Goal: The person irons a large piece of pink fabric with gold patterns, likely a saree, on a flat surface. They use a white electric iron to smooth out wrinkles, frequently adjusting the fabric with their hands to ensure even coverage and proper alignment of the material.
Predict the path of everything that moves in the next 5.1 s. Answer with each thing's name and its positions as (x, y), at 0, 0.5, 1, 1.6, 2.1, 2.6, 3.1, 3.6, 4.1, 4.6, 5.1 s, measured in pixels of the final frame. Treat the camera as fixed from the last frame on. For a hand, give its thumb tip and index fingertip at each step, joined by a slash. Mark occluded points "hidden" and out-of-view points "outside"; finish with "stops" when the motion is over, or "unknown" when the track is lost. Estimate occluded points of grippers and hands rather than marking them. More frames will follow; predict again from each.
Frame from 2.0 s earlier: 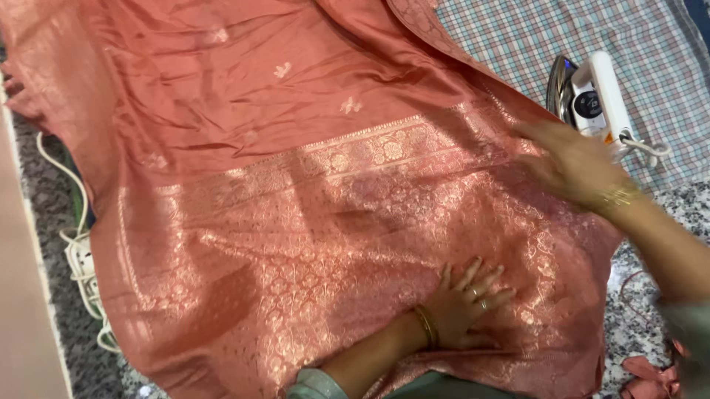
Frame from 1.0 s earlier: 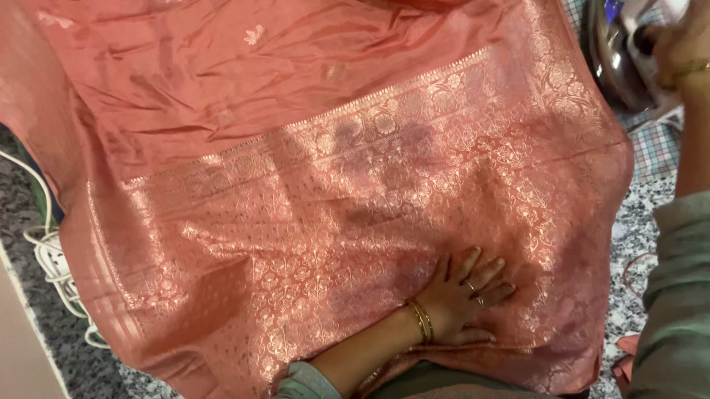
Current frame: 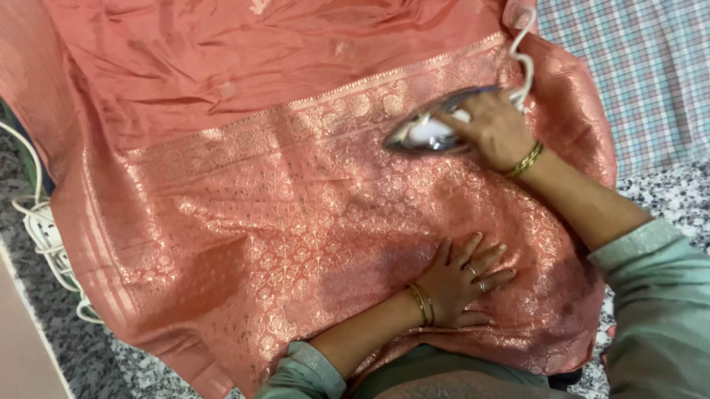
pink saree with gold patterns: (316, 166) (316, 166) (316, 166) (316, 166) (316, 189) (323, 193) (332, 203) (304, 188) stops
white electric iron: (444, 125) (556, 6) (603, 40) (534, 158) (481, 204) (526, 152) (380, 254) (320, 160) (273, 256) (226, 166) (185, 233)
left hand: (494, 324)/(514, 267) (491, 322)/(506, 264) (494, 322)/(512, 263) (491, 321)/(503, 264) (483, 319)/(496, 265) (440, 305)/(426, 261) (427, 292)/(419, 263) (233, 179)/(233, 159) (188, 197)/(193, 180) (198, 204)/(203, 180) (188, 210)/(193, 185)
right hand: (452, 126)/(433, 110) outside (612, 24)/outside (533, 134)/(548, 125) (475, 181)/(472, 162) (544, 106)/(545, 84) (436, 183)/(423, 165) (370, 101)/(370, 77) (354, 196)/(342, 175) (308, 90)/(298, 68) (298, 146)/(281, 126)

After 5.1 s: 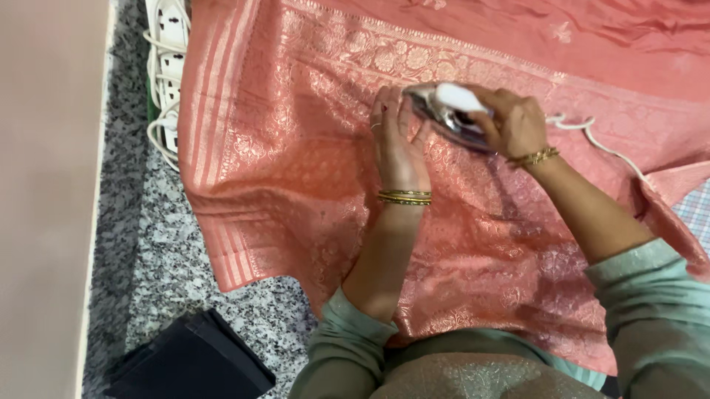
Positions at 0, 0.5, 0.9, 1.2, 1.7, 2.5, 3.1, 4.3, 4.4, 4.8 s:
pink saree with gold patterns: (444, 155) (444, 155) (444, 155) (444, 155) (444, 155) (422, 144) (416, 125) (416, 101) (408, 95) (405, 85)
white electric iron: (455, 114) (444, 19) (414, 73) (388, 52) (362, 85) (293, 67) (280, 121) (465, 48) (475, 17) outside
left hand: (389, 104)/(383, 86) (388, 108)/(384, 88) (392, 106)/(391, 88) (396, 113)/(397, 89) (494, 138)/(487, 136) (516, 245)/(522, 223) (512, 264)/(527, 242) (503, 209)/(492, 178) (500, 210)/(489, 181) (491, 208)/(478, 184)
right hand: (474, 109)/(471, 83) (455, 3)/outside (430, 67)/(429, 41) (399, 43)/(395, 17) (373, 78)/(365, 50) (295, 64)/(289, 37) (279, 125)/(269, 98) (478, 32)/(477, 6) (486, 1)/outside outside

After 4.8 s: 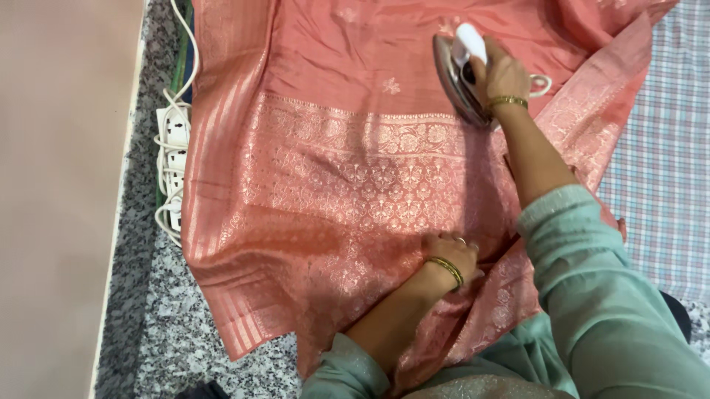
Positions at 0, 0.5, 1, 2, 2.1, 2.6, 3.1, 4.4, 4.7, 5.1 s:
pink saree with gold patterns: (383, 161) (403, 151) (405, 146) (424, 178) (424, 178) (380, 179) (388, 160) stops
white electric iron: (466, 75) (558, 103) (563, 145) (499, 228) (484, 215) (385, 136) (354, 123) (267, 124) (315, 202) (381, 129)
left hand: (480, 273)/(465, 247) (467, 254)/(454, 231) (467, 254)/(450, 239) (459, 249)/(437, 231) (438, 231)/(419, 202) (191, 152)/(165, 141) (262, 138)/(219, 116) (203, 135)/(189, 135) (209, 118)/(202, 101) (333, 104)/(311, 94)
right hand: (473, 61)/(483, 42) (572, 86)/(589, 75) (574, 139)/(587, 115) (511, 236)/(510, 207) (496, 221)/(493, 192) (392, 132)/(385, 102) (359, 114)/(350, 84) (264, 124)/(261, 89) (305, 214)/(299, 183) (383, 132)/(394, 104)

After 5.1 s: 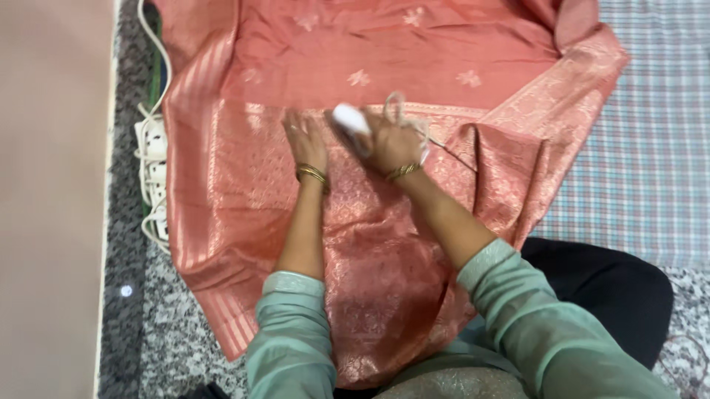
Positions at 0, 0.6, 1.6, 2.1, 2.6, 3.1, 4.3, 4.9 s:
pink saree with gold patterns: (366, 144) (356, 145) (393, 122) (381, 135) (361, 138) (363, 138) (444, 198) (414, 228)
white electric iron: (357, 131) (526, 80) (653, 101) (628, 126) (682, 154) outside stops
left hand: (311, 114)/(290, 109) (547, 253)/(550, 220) (600, 331)/(609, 313) (490, 253)/(487, 233) (291, 231)/(279, 217) (244, 234)/(229, 244) (207, 283)/(213, 283) (230, 307)/(211, 307)
right hand: (359, 133)/(366, 107) (523, 68)/(542, 46) (653, 94)/(677, 77) (627, 119)/(643, 102) (670, 143)/(695, 132) (566, 188)/(569, 180) (681, 368)/(687, 366) (687, 370)/(684, 360)

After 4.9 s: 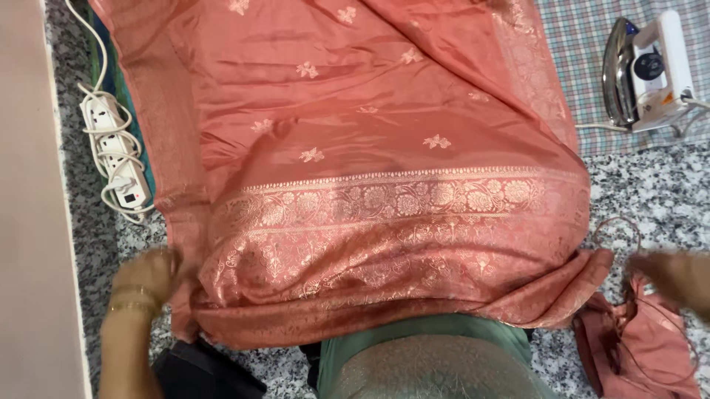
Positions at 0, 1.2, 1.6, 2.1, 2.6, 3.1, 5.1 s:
pink saree with gold patterns: (361, 161) (361, 79) (367, 75) (376, 108) (379, 74) (380, 73) (358, 95)
white electric iron: (646, 72) (646, 72) (646, 72) (646, 72) (646, 72) (646, 72) outside
left hand: (192, 261)/(176, 263) (268, 50)/(250, 46) (288, 20)/(276, 21) outside outside (389, 140)/(389, 83) (264, 88)/(236, 72)
right hand: (636, 266)/(635, 258) outside outside unknown

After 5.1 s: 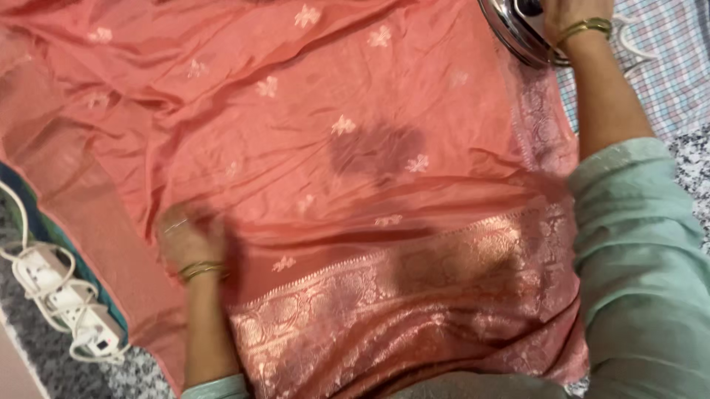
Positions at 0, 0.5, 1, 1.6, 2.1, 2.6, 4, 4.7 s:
pink saree with gold patterns: (322, 188) (312, 230) (307, 220) (283, 183) stops
white electric iron: (530, 20) (489, 135) (480, 91) (424, 162) (405, 22) (410, 83) (552, 1) (484, 147)
left hand: (224, 215)/(191, 208) (396, 277)/(388, 245) (364, 271)/(334, 268) (377, 212)/(353, 178) (362, 213)/(336, 183) (350, 211)/(328, 183) (354, 210)/(332, 181) (359, 227)/(344, 198)
right hand: outside/(559, 2) (506, 129)/(507, 105) (489, 73)/(497, 58) (438, 161)/(436, 140) (407, 0)/outside (423, 78)/(422, 58) outside (503, 143)/(507, 123)

